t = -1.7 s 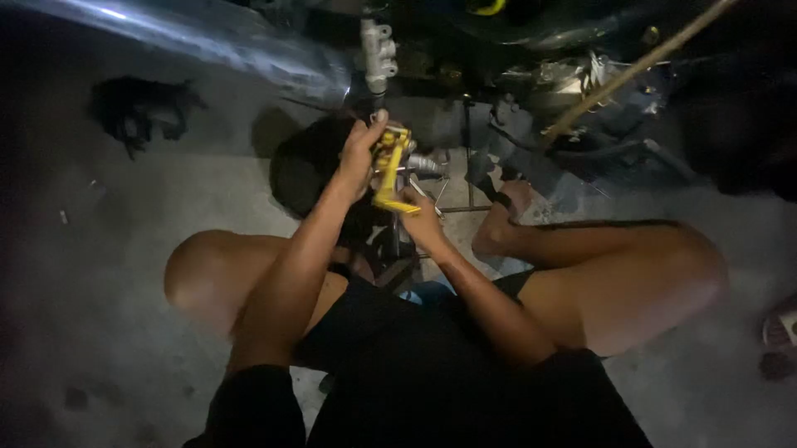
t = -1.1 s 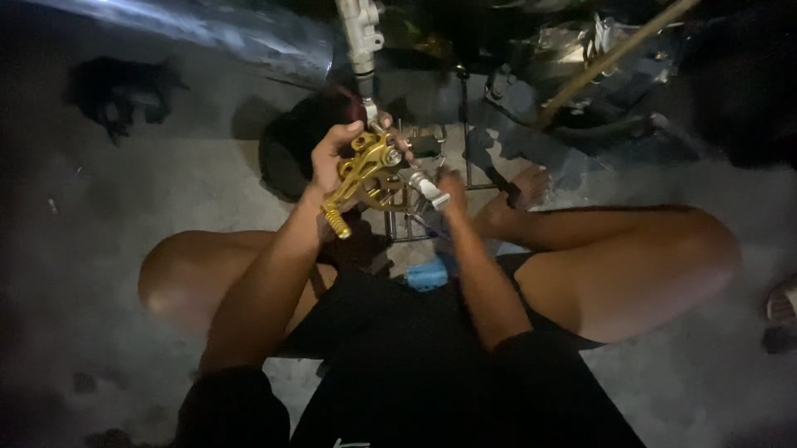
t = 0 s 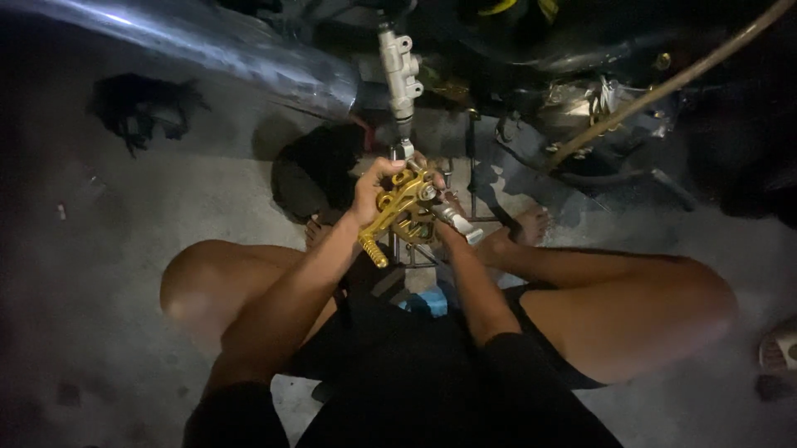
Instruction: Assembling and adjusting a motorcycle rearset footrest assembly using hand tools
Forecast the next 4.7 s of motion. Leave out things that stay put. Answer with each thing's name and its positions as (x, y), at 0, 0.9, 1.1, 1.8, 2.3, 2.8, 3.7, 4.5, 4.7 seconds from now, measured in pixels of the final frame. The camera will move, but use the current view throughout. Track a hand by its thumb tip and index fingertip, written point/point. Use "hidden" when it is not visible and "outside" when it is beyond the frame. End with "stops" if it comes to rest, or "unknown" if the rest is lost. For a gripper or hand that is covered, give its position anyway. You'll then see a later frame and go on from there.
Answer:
gold rearset footrest assembly with master cylinder: (408, 199) (370, 170) (383, 176) (381, 171) (387, 173) (383, 187) (370, 195) (376, 196) (377, 193)
long silver hex key: hidden hidden hidden hidden hidden (485, 139) (409, 166) (415, 182) (414, 177)
left hand: (410, 150)/(427, 158) (375, 139)/(383, 140) (390, 140)/(396, 143) (390, 138)/(394, 146) (395, 140)/(397, 147) (376, 142)/(396, 150) (358, 163)/(374, 175) (363, 156)/(398, 172) (362, 162)/(392, 175)
right hand: (437, 181)/(434, 192) (451, 194)/(454, 192) (418, 193)/(423, 182) (417, 191)/(429, 184) (450, 188)/(457, 192) (494, 131)/(506, 105) (414, 176)/(405, 165) (423, 211)/(416, 177) (436, 192)/(415, 169)

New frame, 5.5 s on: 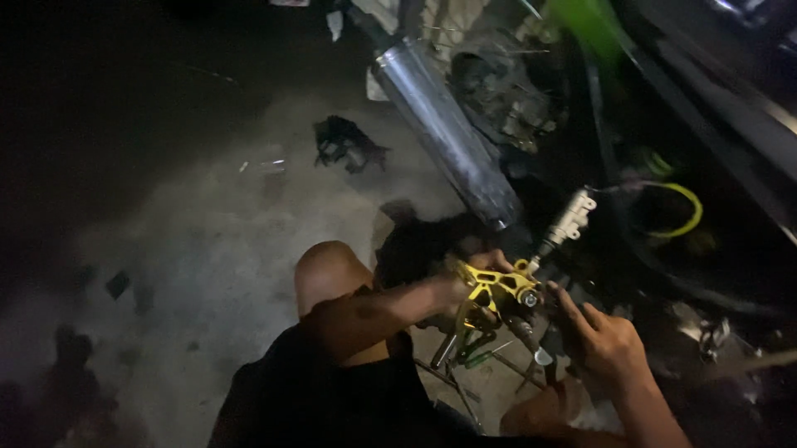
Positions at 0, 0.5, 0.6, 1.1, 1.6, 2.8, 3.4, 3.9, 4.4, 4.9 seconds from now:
gold rearset footrest assembly with master cylinder: (508, 292) (505, 285) (499, 286) (497, 281) (496, 286) (484, 313) (502, 326) (512, 319) stops
long silver hex key: (553, 296) (555, 282) (558, 296) (571, 293) (569, 296) (570, 288) (601, 266) (609, 253) (560, 313) (532, 350)
left hand: (498, 260)/(505, 267) (495, 274)/(493, 274) (495, 271)/(492, 271) (492, 262)/(496, 265) (487, 253)/(491, 261) (480, 287)/(489, 304) (498, 310)/(514, 318) (514, 313)/(513, 325) (520, 307)/(519, 310) (516, 319)/(506, 308)
right hand: (572, 324)/(559, 284) (578, 327)/(560, 284) (576, 335)/(573, 290) (587, 296)/(605, 299) (580, 310)/(581, 239) (578, 259)/(578, 256) (613, 259)/(648, 232) (590, 256)/(627, 226) (533, 369)/(519, 356) (509, 390)/(539, 353)

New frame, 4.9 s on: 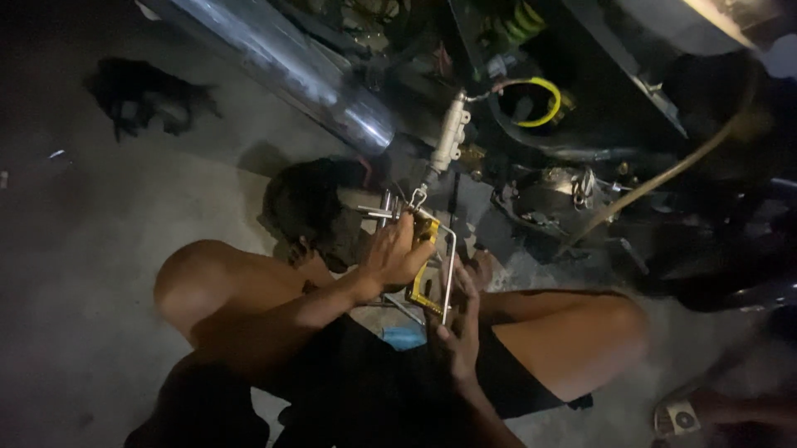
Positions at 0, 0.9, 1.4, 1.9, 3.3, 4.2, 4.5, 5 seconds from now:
gold rearset footrest assembly with master cylinder: (426, 239) (428, 234) (429, 237) (420, 231) (443, 226) (432, 248) (447, 254) (452, 257)
long silver hex key: (450, 274) (473, 264) (506, 208) (489, 202) (478, 169) hidden hidden hidden
left hand: (428, 243)/(415, 234) (434, 238)/(418, 235) (444, 257)/(425, 236) (439, 247)/(415, 207) (457, 236)/(431, 233) (451, 245)/(435, 199) (459, 202)/(431, 207) (468, 235)/(451, 195)
right hand: (437, 326)/(457, 270) (462, 292)/(465, 274) (505, 190)/(503, 197) (507, 181)/(497, 177) (423, 240)/(422, 251) (474, 234)/(469, 220) (483, 229)/(471, 223) (487, 237)/(477, 229)

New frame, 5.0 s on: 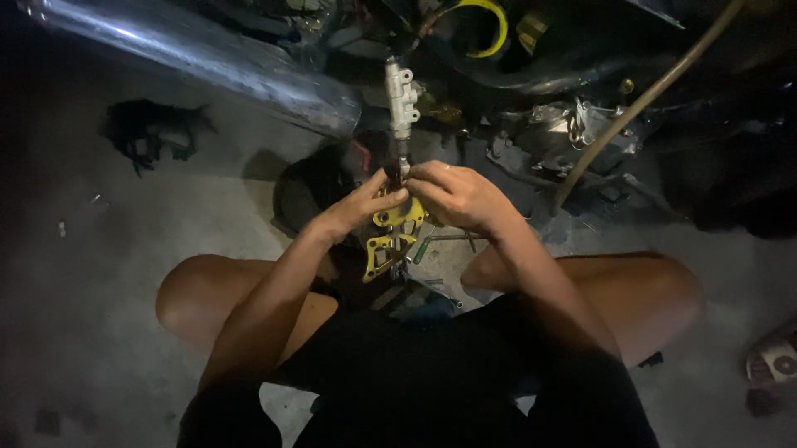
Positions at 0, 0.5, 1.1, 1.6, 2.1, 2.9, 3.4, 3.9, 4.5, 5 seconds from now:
gold rearset footrest assembly with master cylinder: (401, 218) (404, 221) (408, 208) (405, 223) (406, 207) (411, 208) (409, 205) (414, 209) (414, 213) (419, 219)
hex key with green sleeve: (421, 250) (421, 250) (421, 250) (421, 250) hidden hidden (471, 185) (452, 199) (421, 188) (408, 193)
left hand: (412, 192)/(403, 158) (414, 195)/(393, 170) (427, 167)/(396, 155) (393, 190)/(389, 179) (386, 190)/(398, 185) (394, 185)/(402, 182) (406, 179)/(411, 174) (407, 176)/(415, 177) (417, 193)/(421, 184) (405, 196)/(417, 185)
right hand: (421, 187)/(409, 182) (415, 191)/(404, 186) (436, 187)/(416, 171) (421, 192)/(410, 182) (467, 174)/(462, 188) (435, 209)/(442, 220) (467, 191)/(479, 200) (447, 197)/(460, 198) (427, 190)/(432, 178) (423, 193)/(396, 179)

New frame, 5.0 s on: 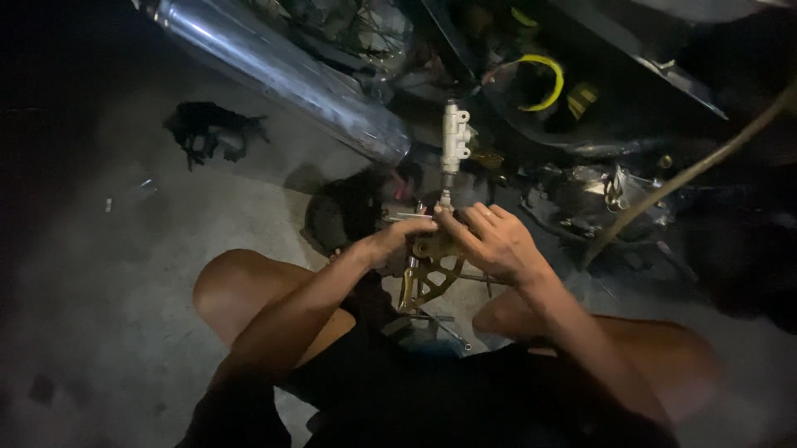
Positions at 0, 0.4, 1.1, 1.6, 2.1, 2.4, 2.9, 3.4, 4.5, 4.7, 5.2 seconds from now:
hex key with green sleeve: (448, 223) (445, 227) (444, 232) (450, 240) (447, 236) (446, 233) (443, 230) (438, 235) (435, 228) (436, 228) (450, 245)
left hand: (432, 225)/(442, 217) (432, 231)/(445, 220) (448, 247)/(453, 226) (448, 252)/(448, 235) (439, 253)/(450, 240) (437, 234)/(454, 203) (432, 243)/(431, 209) (437, 256)/(426, 216) (431, 243)/(421, 210) (427, 240)/(420, 209) (416, 228)/(423, 209)
right hand: (458, 225)/(437, 208) (461, 231)/(442, 214) (467, 240)/(442, 224) (466, 252)/(436, 226) (455, 234)/(440, 218) (455, 232)/(438, 220) (456, 234)/(444, 225) (450, 247)/(439, 227) (452, 229)/(440, 223) stops

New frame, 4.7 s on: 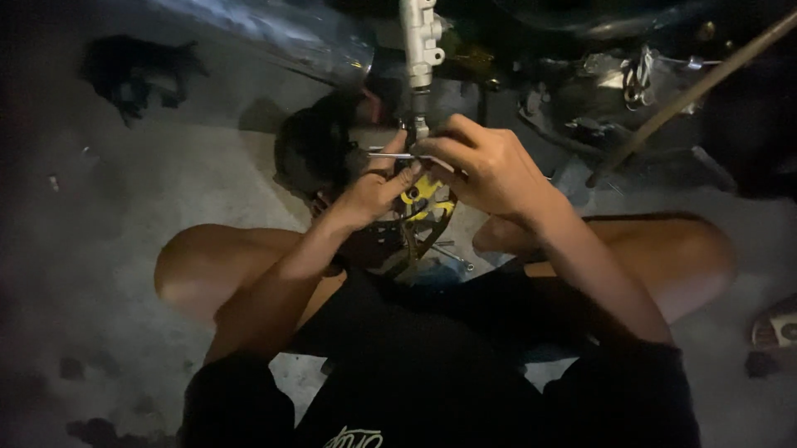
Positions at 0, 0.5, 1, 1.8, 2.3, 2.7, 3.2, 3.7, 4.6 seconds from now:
hex key with green sleeve: (421, 157) (440, 175) (442, 159) (484, 159) (488, 162) (492, 157) (442, 175) (474, 165) (467, 172)
left hand: (414, 172)/(404, 135) (400, 159)/(407, 135) (401, 191)/(415, 167) (417, 171)/(410, 133) (415, 177)/(408, 135) (414, 185)/(417, 139) (421, 186)/(408, 136) (421, 174)/(403, 132) (422, 160)/(407, 130)
right hand: (431, 159)/(421, 151) (437, 159)/(419, 151) (454, 170)/(438, 148) (487, 168)/(477, 151) (436, 171)/(419, 153) (443, 170)/(426, 153) (445, 191)/(415, 169) (485, 175)/(458, 134) (425, 184)/(434, 153)

